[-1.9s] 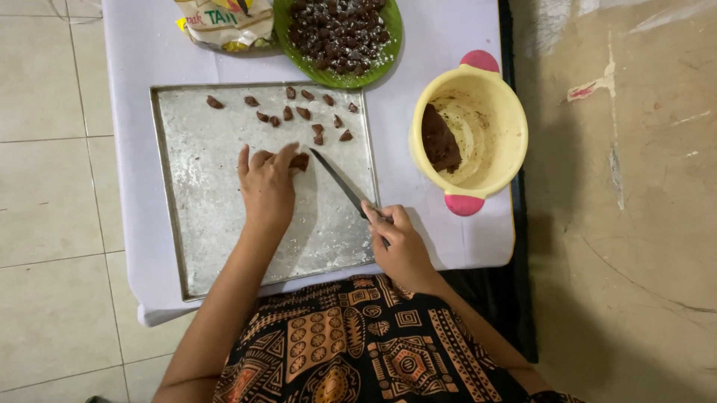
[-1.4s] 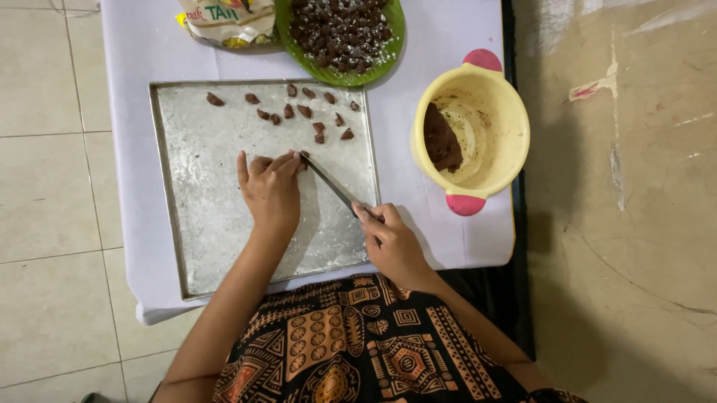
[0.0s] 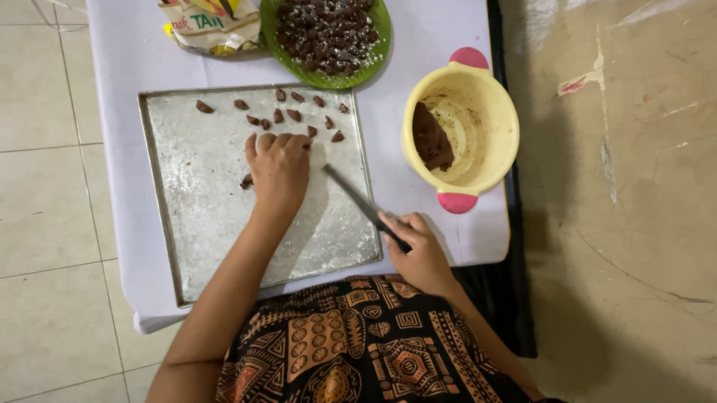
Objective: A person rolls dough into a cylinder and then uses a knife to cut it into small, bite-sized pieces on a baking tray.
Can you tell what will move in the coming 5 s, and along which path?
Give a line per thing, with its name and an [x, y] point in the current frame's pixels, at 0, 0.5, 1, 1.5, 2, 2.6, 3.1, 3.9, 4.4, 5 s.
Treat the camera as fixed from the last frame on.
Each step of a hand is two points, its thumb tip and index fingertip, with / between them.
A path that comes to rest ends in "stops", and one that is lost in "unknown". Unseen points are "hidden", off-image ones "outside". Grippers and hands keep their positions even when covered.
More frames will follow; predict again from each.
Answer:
black-handled knife: [367, 209] [378, 197] [339, 203] [327, 202] [326, 203] [350, 200] [329, 207] [347, 215] [368, 215] [376, 206]
small brown dough piece: hidden hidden hidden hidden [294, 160] [312, 147] stops
small brown dough piece: hidden hidden hidden hidden hidden hidden [289, 166] [304, 176] [325, 173] [252, 144]
left hand: [303, 153]/[304, 142] [286, 167]/[286, 146] [286, 170]/[286, 166] [284, 166]/[288, 170] [283, 165]/[288, 167] [278, 178]/[286, 166] [284, 177]/[277, 167] [282, 177]/[280, 165] [319, 188]/[322, 169] [253, 154]/[254, 144]
right hand: [389, 238]/[382, 212] [393, 227]/[390, 199] [360, 232]/[349, 206] [347, 236]/[338, 209] [349, 239]/[332, 210] [368, 236]/[359, 206] [354, 237]/[339, 218] [379, 248]/[359, 225] [393, 245]/[382, 219] [401, 236]/[389, 210]

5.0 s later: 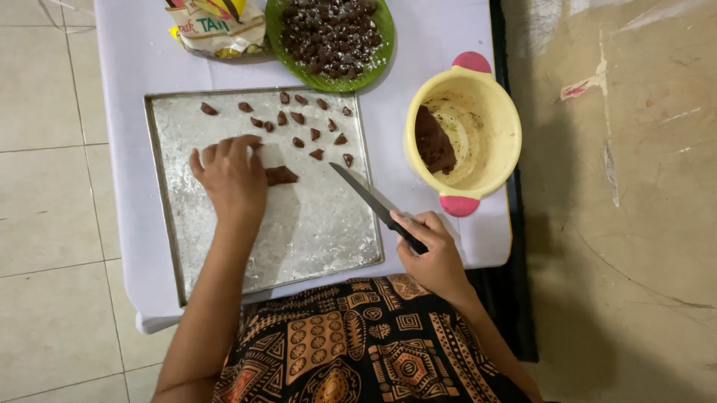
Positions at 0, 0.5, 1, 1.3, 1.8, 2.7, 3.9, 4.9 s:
black-handled knife: [379, 208] [369, 207] [334, 197] [328, 198] [334, 198] [342, 208] [343, 218] [365, 202]
left hand: [257, 156]/[257, 146] [284, 185]/[282, 169] [293, 168]/[287, 164] [287, 164]/[288, 168] [290, 167]/[289, 166] [280, 186]/[270, 166] [277, 187]/[271, 174] [287, 175]/[287, 168]
right hand: [403, 239]/[392, 213] [393, 236]/[382, 212] [353, 226]/[344, 201] [351, 225]/[337, 205] [358, 236]/[339, 212] [366, 236]/[355, 213] [373, 249]/[356, 228] [389, 228]/[380, 204]

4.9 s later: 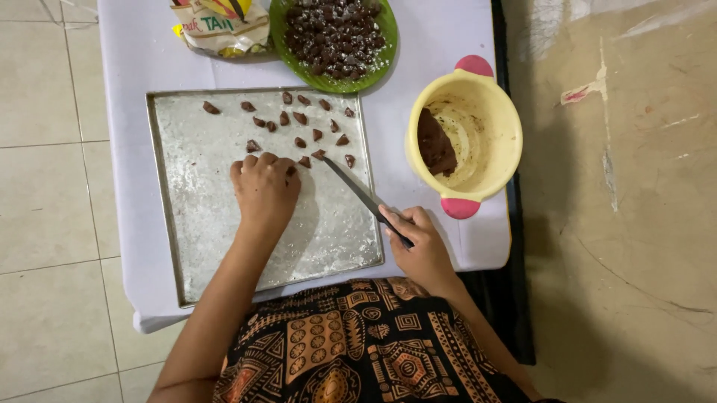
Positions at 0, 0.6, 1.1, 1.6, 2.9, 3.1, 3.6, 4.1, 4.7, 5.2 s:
black-handled knife: [367, 203] [373, 198] [370, 196] [368, 195] [336, 208] [336, 206] [345, 210] [382, 216] [379, 204] [378, 203]
small brown dough piece: [290, 170] [296, 163] [284, 157] [274, 147] stops
small brown dough piece: hidden hidden hidden hidden hidden hidden [301, 173] [305, 176] [224, 125] [229, 129]
left hand: [289, 174]/[289, 168] [285, 181]/[281, 161] [282, 167]/[283, 155] [265, 163]/[272, 143] [289, 180]/[291, 175] [289, 179]/[290, 174] [290, 178]/[290, 174] [289, 192]/[295, 177] [228, 141]/[225, 127] [243, 166]/[237, 139]
right hand: [392, 229]/[383, 205] [393, 226]/[387, 202] [392, 225]/[385, 201] [392, 224]/[383, 200] [358, 234]/[348, 215] [363, 234]/[347, 216] [375, 243]/[355, 222] [404, 246]/[397, 221] [400, 234]/[394, 208] [397, 234]/[393, 208]

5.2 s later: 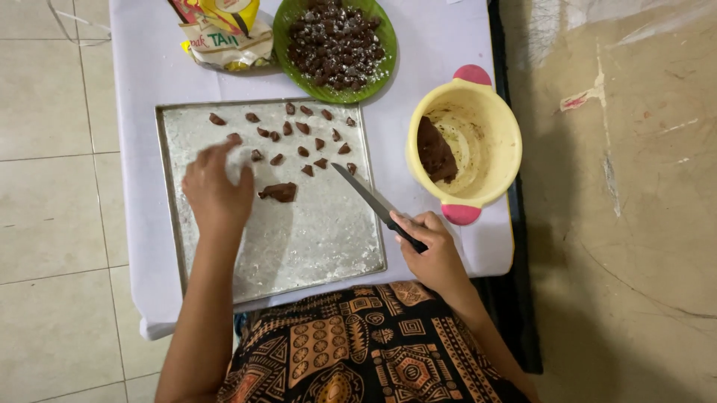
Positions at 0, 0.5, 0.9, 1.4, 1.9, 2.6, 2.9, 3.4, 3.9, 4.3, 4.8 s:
black-handled knife: [379, 208] [346, 202] [340, 209] [337, 206] [372, 223] [358, 204] [358, 204] [371, 202] [360, 213] [357, 222] [357, 224]
brown dough roll: [279, 193] [288, 182] [286, 182] [285, 182] [291, 193] [302, 203] [302, 203] [302, 200] [308, 190] stops
small brown dough piece: hidden hidden hidden [298, 172] [306, 179] [292, 174] [281, 179] stops
left hand: [247, 173]/[242, 147] [294, 189]/[290, 176] [297, 184]/[292, 177] [295, 183]/[292, 180] [288, 200]/[291, 190] [294, 180]/[292, 174] [278, 189]/[280, 180] [318, 211]/[293, 200] [309, 193]/[308, 193] stops
right hand: [398, 238]/[394, 212] [369, 230]/[360, 208] [363, 234]/[355, 216] [363, 234]/[346, 216] [395, 250]/[385, 228] [379, 232]/[372, 211] [382, 230]/[375, 207] [392, 231]/[386, 207] [382, 239]/[376, 219] [377, 249]/[367, 227] [381, 254]/[366, 234]

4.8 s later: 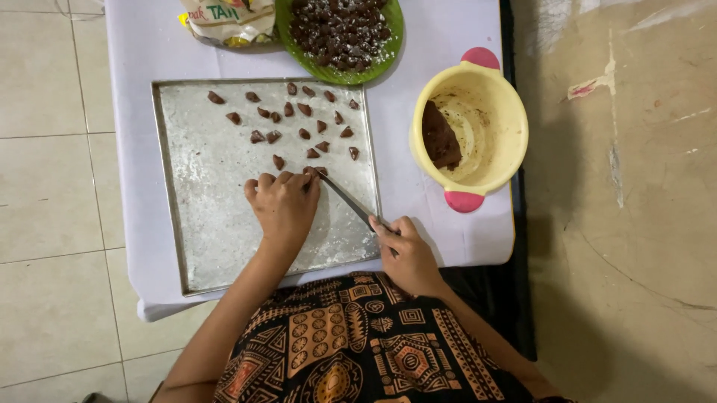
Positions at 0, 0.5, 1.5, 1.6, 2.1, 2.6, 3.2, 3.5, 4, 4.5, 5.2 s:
black-handled knife: [358, 210] [374, 209] [369, 223] [372, 224] [370, 208] [373, 192] [378, 189] [382, 189] [377, 188] [374, 190] [353, 202]
brown dough roll: [305, 177] [313, 186] [310, 191] [310, 189] [307, 193] hidden hidden hidden [302, 197] [302, 197] [298, 174]
small brown dough piece: [322, 171] [334, 162] [329, 158] stops
small brown dough piece: hidden hidden [326, 186] [330, 186] [324, 175] [318, 163] [319, 163] [320, 164] [210, 122] stops
left hand: [314, 177]/[308, 181] [313, 189]/[314, 183] [312, 189]/[313, 187] [310, 188]/[312, 186] [311, 192]/[312, 184] [309, 190]/[310, 184] [315, 174]/[314, 168] [313, 168]/[316, 164] [207, 128]/[207, 118] [308, 201]/[299, 186] [301, 173]/[304, 176]
right hand: [382, 241]/[368, 221] [391, 240]/[386, 216] [395, 250]/[384, 231] [399, 253]/[389, 235] [389, 237]/[385, 216] [391, 220]/[387, 194] [393, 216]/[392, 191] [397, 216]/[396, 192] [397, 216]/[395, 193] [392, 217]/[389, 194] [372, 229]/[367, 206]

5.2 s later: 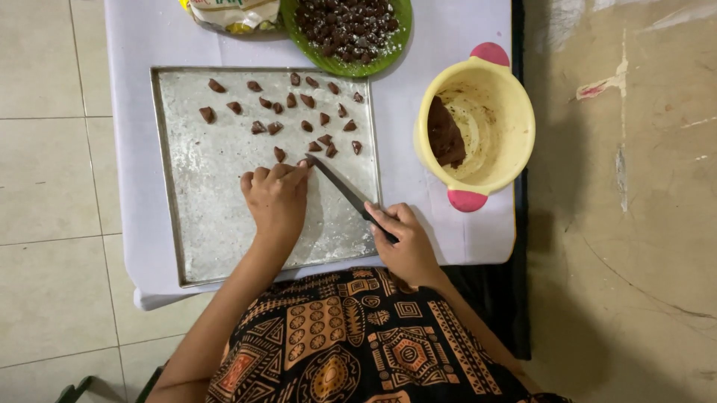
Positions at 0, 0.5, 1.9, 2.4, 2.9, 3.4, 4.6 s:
black-handled knife: [354, 199] [347, 202] [382, 199] [385, 195] [385, 194] [375, 197] [353, 197]
small brown dough piece: hidden hidden [315, 163] [240, 127] [229, 114] stops
left hand: [302, 168]/[305, 171] [299, 166]/[303, 172] [306, 175]/[304, 162] [245, 143]/[237, 134] [228, 147]/[208, 124] [306, 179]/[307, 171] [300, 170]/[302, 173]
right hand: [373, 227]/[369, 204] [368, 227]/[358, 205] [400, 227]/[396, 204] [403, 222]/[399, 198] [403, 221]/[399, 198] [394, 225]/[390, 203] [378, 221]/[364, 212]

